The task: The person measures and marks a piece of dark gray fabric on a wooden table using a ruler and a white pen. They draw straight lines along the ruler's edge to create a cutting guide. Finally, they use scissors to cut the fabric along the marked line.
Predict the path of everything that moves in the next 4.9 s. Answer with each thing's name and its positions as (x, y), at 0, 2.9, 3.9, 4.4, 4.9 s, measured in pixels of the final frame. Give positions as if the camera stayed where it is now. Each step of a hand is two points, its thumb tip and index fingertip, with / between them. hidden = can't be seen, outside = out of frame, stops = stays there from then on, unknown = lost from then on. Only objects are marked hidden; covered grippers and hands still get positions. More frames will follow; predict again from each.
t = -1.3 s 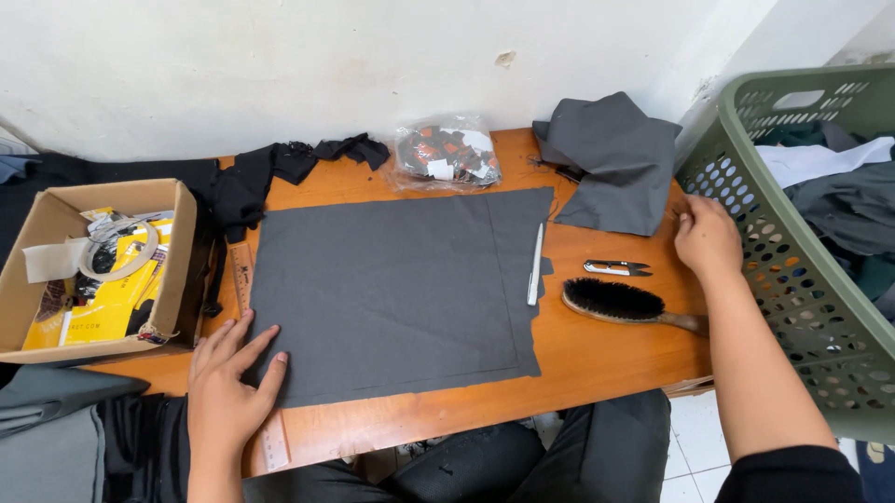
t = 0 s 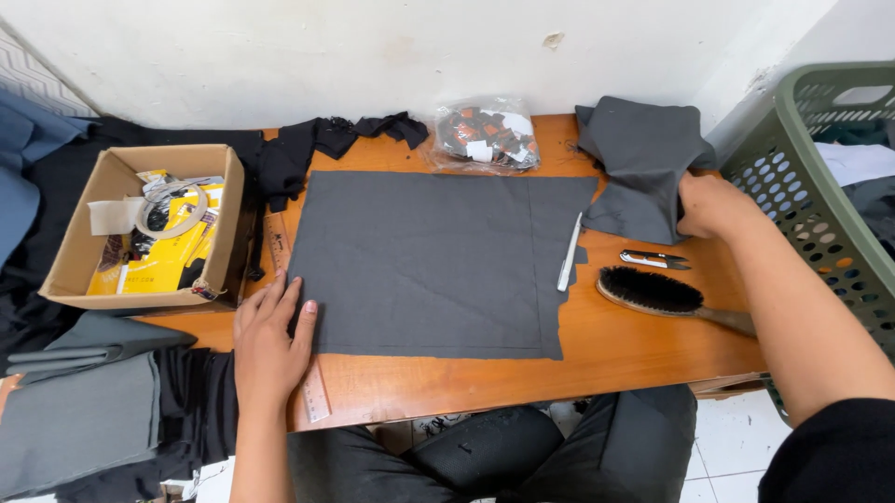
dark gray marked fabric panel: (434, 265) (425, 336) stops
left hand: (310, 307)/(296, 279) (545, 416)/(556, 428) (561, 422)/(563, 424) (560, 424)/(562, 428) (564, 430)/(566, 435)
right hand: (688, 225)/(679, 184) outside/(561, 494) (587, 495)/(561, 493) (579, 497)/(562, 497) (583, 497)/(562, 501)

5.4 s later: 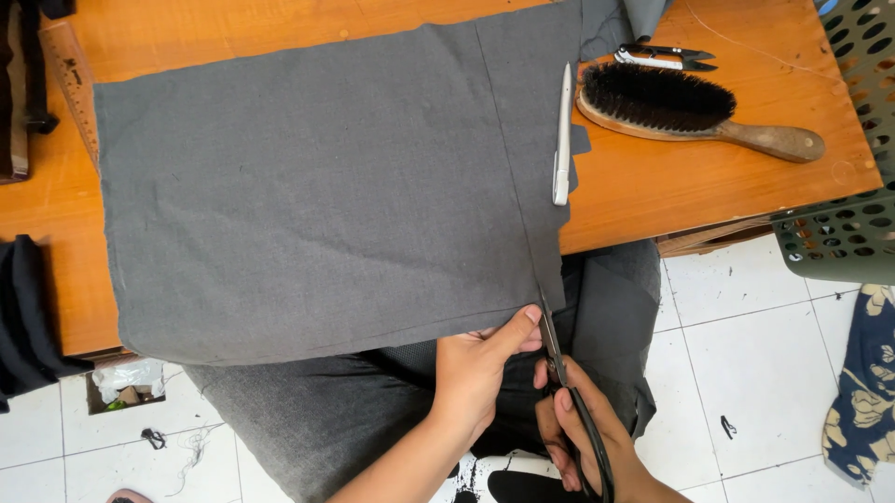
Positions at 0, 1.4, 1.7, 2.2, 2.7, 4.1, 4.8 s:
left hand: (534, 309)/(536, 314) (536, 314)/(535, 323) (537, 318)/(537, 328) (537, 319)/(536, 331) (539, 322)/(535, 346) (529, 323)/(523, 329) (531, 325)/(524, 348)
right hand: (556, 385)/(530, 388) (554, 386)/(531, 389) (557, 386)/(530, 393) (554, 384)/(523, 366) (556, 381)/(524, 343) (555, 376)/(530, 390) (556, 379)/(524, 385)

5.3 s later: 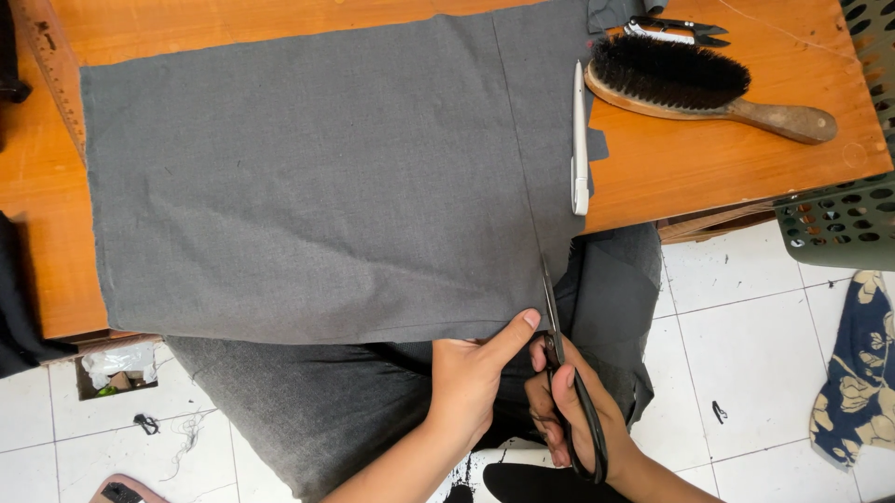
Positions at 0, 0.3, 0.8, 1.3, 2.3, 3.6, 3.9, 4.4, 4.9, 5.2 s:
dark gray marked fabric panel: (336, 179) (337, 180) (337, 180) (339, 182) (340, 187) (342, 194) (342, 195) (343, 199) stops
left hand: (535, 309)/(524, 353) (535, 312)/(524, 345) (540, 317)/(527, 351) (541, 319)/(528, 350) (541, 328)/(534, 359) (539, 338)/(532, 358) (540, 341)/(531, 354) (540, 344)/(523, 355) (540, 347)/(522, 360) (542, 349)/(527, 377)
right hand: (561, 364)/(532, 376) (557, 367)/(534, 380) (563, 361)/(533, 374) (562, 359)/(530, 371) (569, 358)/(527, 364) (569, 360)/(521, 348) (567, 360)/(521, 350) (570, 358)/(525, 322) (570, 357)/(529, 318) (577, 358)/(530, 316)

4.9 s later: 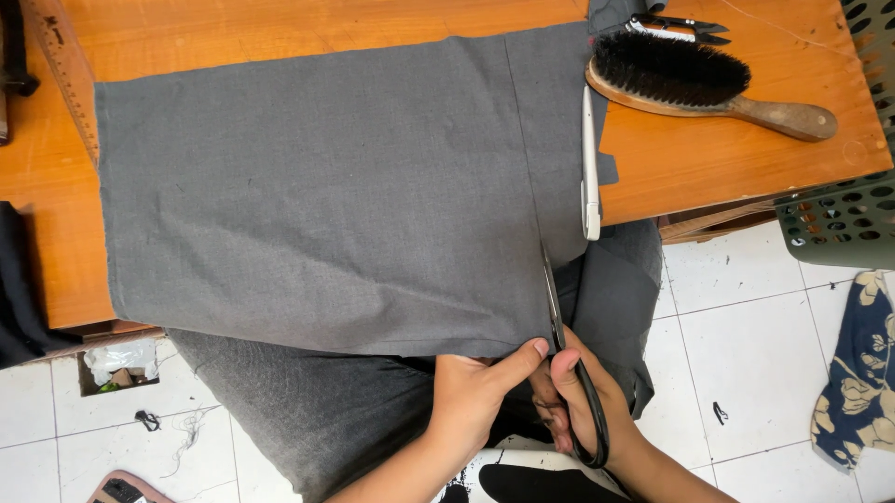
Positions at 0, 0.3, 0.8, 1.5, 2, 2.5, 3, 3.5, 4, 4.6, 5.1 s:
white pen: (589, 163) (589, 163) (589, 163) (589, 163) (589, 163) (589, 163) (589, 163) (611, 126) (678, 38) stops
wooden brush with black bristles: (701, 85) (701, 85) (701, 85) (701, 85) (701, 85) (701, 85) (701, 85) (701, 85) (750, 32) (744, 39) (744, 39)
left hand: (539, 341)/(522, 354) (541, 343)/(526, 370) (544, 347)/(534, 386) (546, 349)/(538, 385) (546, 352)/(540, 385) (544, 355)/(534, 372) (556, 422)/(502, 459) (584, 188)/(610, 184) (716, 22)/(661, 67) (474, 307)/(470, 292) (489, 309)/(498, 300)
right hand: (569, 351)/(529, 314) (576, 351)/(529, 312) (572, 351)/(528, 319) (567, 351)/(529, 318) (566, 349)/(526, 322) (566, 349)/(523, 322) (573, 345)/(517, 331) (571, 340)/(536, 367) (572, 339)/(535, 365) (573, 342)/(538, 366) (577, 345)/(543, 370)

